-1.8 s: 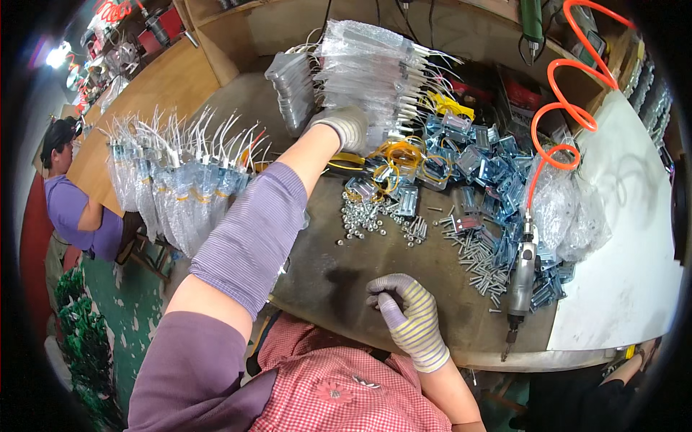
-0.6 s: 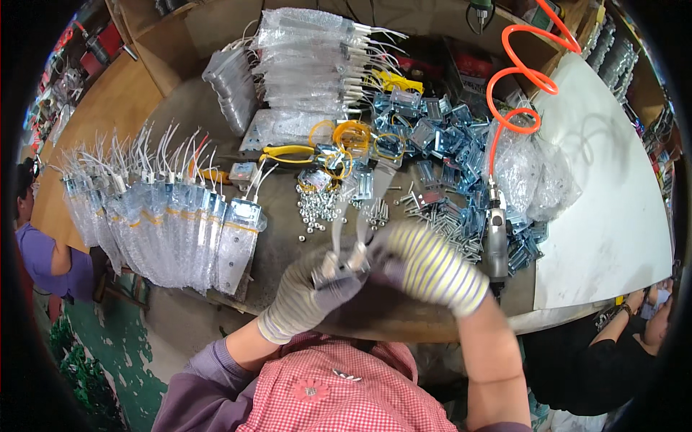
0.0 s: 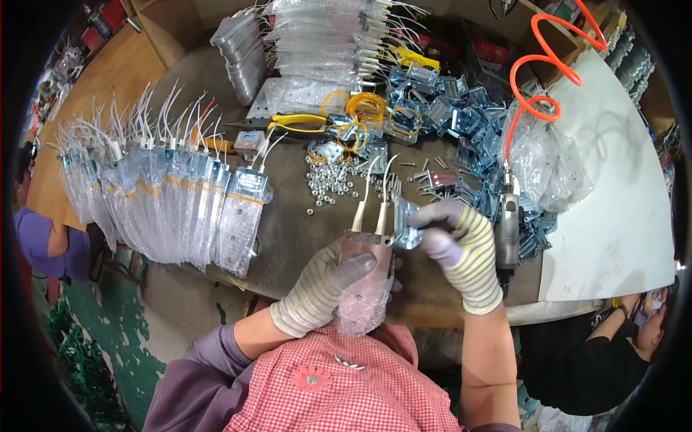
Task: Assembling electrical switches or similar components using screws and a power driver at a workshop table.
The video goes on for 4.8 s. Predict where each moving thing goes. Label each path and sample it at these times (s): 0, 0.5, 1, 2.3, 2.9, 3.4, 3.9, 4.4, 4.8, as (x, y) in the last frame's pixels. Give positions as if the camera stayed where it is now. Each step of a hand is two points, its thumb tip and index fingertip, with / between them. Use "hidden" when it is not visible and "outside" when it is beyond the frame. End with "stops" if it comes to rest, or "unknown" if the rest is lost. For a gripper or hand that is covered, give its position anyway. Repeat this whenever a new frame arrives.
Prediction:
bubble-wrapped metal plate with white wires: (363, 281) (368, 290) (354, 281) (355, 281) (363, 289) (415, 274) (424, 272) (382, 289) (371, 296)
blue metal bracket: (407, 224) (373, 239) (358, 230) (361, 228) (371, 234) (447, 230) hidden hidden hidden
blue metal bracket: (375, 159) (375, 159) (375, 159) (375, 159) (375, 159) (375, 159) (375, 191) (375, 228) (371, 235)
left hand: (373, 257)/(385, 248) (385, 274)/(394, 268) (337, 235)/(374, 250) (351, 244)/(366, 239) (371, 273)/(384, 257) (430, 221)/(422, 215) (390, 170)/(403, 154) (361, 250)/(354, 234) (353, 233)/(351, 213)
right hand: (416, 232)/(415, 221) (392, 250)/(383, 229) (414, 189)/(397, 181) (383, 265)/(378, 248) (372, 260)/(374, 249) (399, 272)/(447, 217) (437, 278)/(434, 215) (391, 315)/(385, 238) (378, 324)/(378, 241)

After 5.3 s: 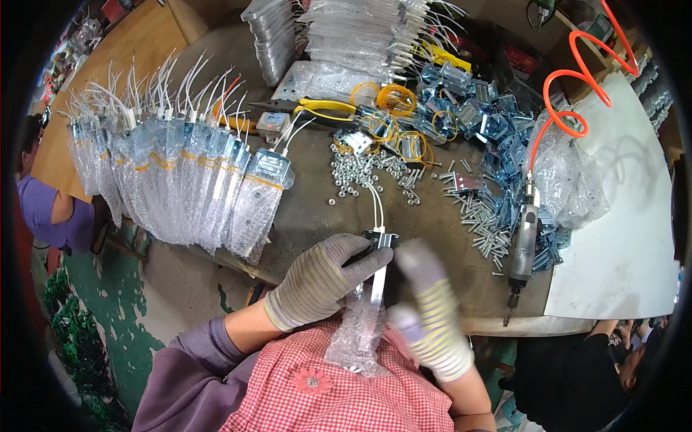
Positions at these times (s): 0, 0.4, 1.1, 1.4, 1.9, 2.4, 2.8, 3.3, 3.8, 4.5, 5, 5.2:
pneumatic screwdriver with orange hose: (526, 243) (530, 240) (484, 273) (484, 272) (480, 271) (481, 272) (480, 272) (478, 271) (477, 270) (476, 272) (483, 273) (482, 271)
left hand: (365, 290)/(385, 255) (365, 277)/(389, 251) (366, 265)/(382, 251) (365, 267)/(383, 250) (329, 221)/(335, 207) (326, 204)/(323, 198) (326, 216)/(325, 207) (355, 265)/(355, 254) (355, 263)/(356, 251) (390, 280)/(362, 262) (343, 195)/(341, 190) (337, 213)/(336, 206)
right hand: (383, 318)/(404, 255) (519, 260)/(549, 229) (505, 267)/(506, 248) (504, 264)/(506, 247) (501, 265)/(502, 246) stops

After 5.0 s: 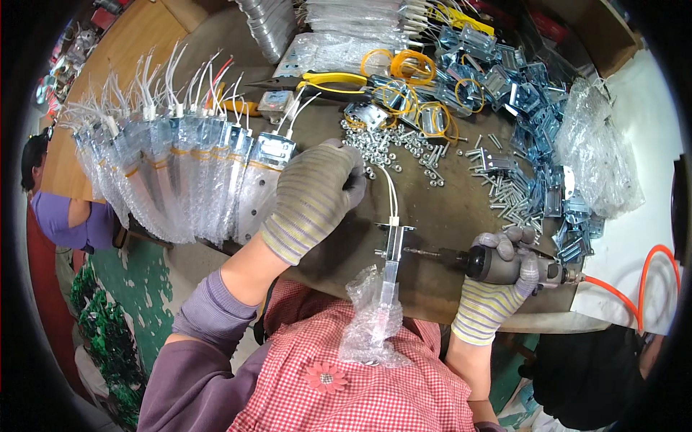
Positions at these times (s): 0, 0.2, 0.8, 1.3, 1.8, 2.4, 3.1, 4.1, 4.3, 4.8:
bubble-wrapped metal plate with white wires: (384, 289) (384, 289) (384, 289) (384, 289) (384, 289) (384, 289) (384, 289) (371, 298) (384, 305) (415, 254)
pneumatic screwdriver with orange hose: (510, 268) (509, 266) (502, 263) (502, 260) (501, 260) (505, 259) (498, 257) (496, 250) (539, 243) (568, 235)
left hand: (357, 176)/(354, 171) (351, 197)/(349, 190) (353, 249)/(354, 233) (367, 261)/(362, 247) (358, 268)/(356, 252) (364, 266)/(361, 255) (361, 271)/(360, 260) (363, 310)/(397, 309) (379, 316)/(406, 307) (388, 270)/(392, 223)
right hand: (532, 259)/(534, 233) (530, 256)/(530, 231) (526, 254)/(521, 225) (524, 248)/(521, 223) (520, 249)/(519, 224) (523, 248)/(521, 221) (514, 250)/(516, 215) (505, 235)/(502, 210) (567, 224)/(547, 208) (505, 179)/(523, 151)

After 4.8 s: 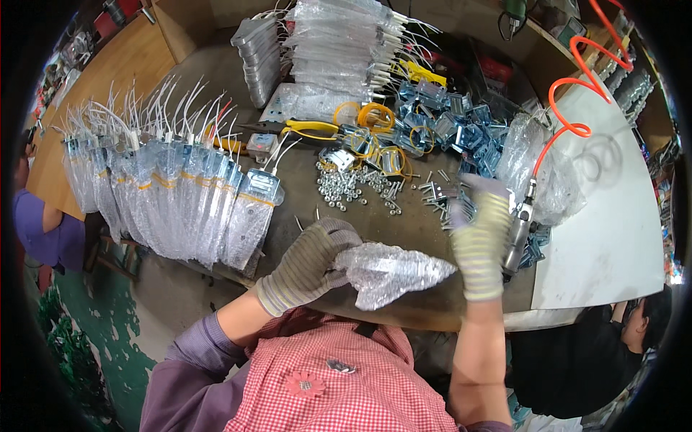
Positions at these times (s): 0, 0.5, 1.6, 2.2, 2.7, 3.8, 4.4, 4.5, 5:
bubble-wrapped metal plate with white wires: (384, 268) (369, 207) (322, 192) (366, 283) (344, 264) (252, 219) stops
bubble-wrapped metal plate with white wires: hidden hidden hidden hidden hidden (315, 101) (315, 72) (344, 91) (352, 262)
yellow rubber band: hidden hidden (354, 254) (355, 288) (333, 270) hidden hidden hidden (255, 188)
left hand: (362, 283)/(363, 245) (354, 261)/(337, 180) (296, 205)/(327, 204) (350, 272)/(350, 258) (343, 279)/(344, 220) (321, 114)/(318, 95) (305, 84)/(303, 66) (321, 118)/(322, 77) (373, 286)/(376, 247)
right hand: (455, 205)/(468, 181) (419, 185)/(411, 179) (404, 316)/(390, 265) (395, 269)/(394, 251) (372, 255)/(349, 267) (388, 263)/(389, 259) (388, 260)/(388, 254) (390, 253)/(390, 240) (364, 282)/(365, 259)

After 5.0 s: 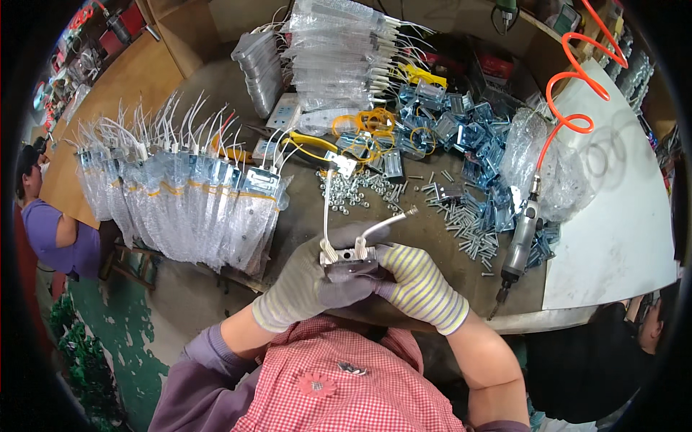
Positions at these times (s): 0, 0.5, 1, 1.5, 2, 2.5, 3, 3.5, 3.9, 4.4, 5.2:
bubble-wrapped metal plate with white wires: (350, 265) (348, 278) (371, 284) (366, 285) (353, 277) (358, 278) (361, 282) (361, 281) (367, 290) (432, 271) (404, 293)
blue metal bracket: hidden hidden (378, 239) (376, 245) (355, 230) (360, 231) (367, 236) (368, 234) (373, 236) hidden hidden
blue metal bracket: (393, 164) (393, 164) (393, 164) (393, 164) (393, 164) (393, 164) (393, 164) (393, 164) (393, 164) (393, 164) (403, 263)
left hand: (370, 287)/(372, 249) (362, 261)/(369, 243) (381, 272)/(384, 264) (359, 249)/(383, 261) (336, 237)/(370, 248) (343, 247)/(367, 248) (347, 246)/(371, 255) (348, 242)/(374, 255) (368, 260)/(376, 258) (447, 260)/(438, 219) (399, 267)/(401, 247)
right hand: (363, 285)/(364, 262) (452, 118)/(443, 102) (402, 239)/(405, 227) (409, 236)/(410, 225) (402, 186)/(392, 181) (405, 181)/(393, 166) (399, 252)/(398, 218) (417, 239)/(428, 215) (369, 255)/(376, 247) (419, 278)/(458, 230) (413, 305)/(403, 250)

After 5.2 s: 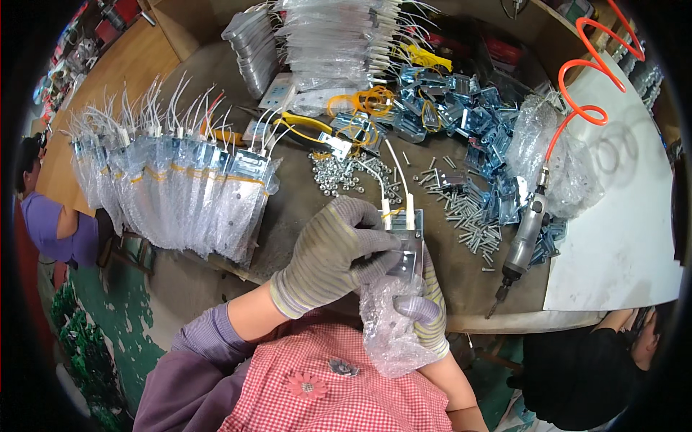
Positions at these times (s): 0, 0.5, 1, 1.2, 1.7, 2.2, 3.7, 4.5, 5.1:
bubble-wrapped metal plate with white wires: (398, 286) (374, 290) (402, 295) (408, 295) (397, 303) (379, 297) (358, 304) stops
pneumatic screwdriver with orange hose: (524, 238) (524, 238) (524, 238) (524, 238) (524, 238) (524, 238) (476, 270) (467, 269) (466, 268)
blue metal bracket: (398, 255) (379, 231) (399, 245) (406, 246) (391, 257) (385, 241) (358, 242) stops
left hand: (394, 259)/(397, 237) (371, 230)/(373, 208) (355, 255)/(369, 224) (362, 268)/(359, 240) (340, 177)/(335, 169) (373, 242)/(369, 225) (353, 274)/(371, 250) (343, 243)/(349, 219) (300, 194)/(303, 188)
right hand: (406, 301)/(399, 240) (377, 310)/(387, 233) (406, 320)/(391, 260) (417, 324)/(386, 280) (400, 333)/(400, 263) (383, 316)/(385, 248) (502, 259)/(497, 241) (490, 258)/(490, 240) (487, 259)/(488, 239)

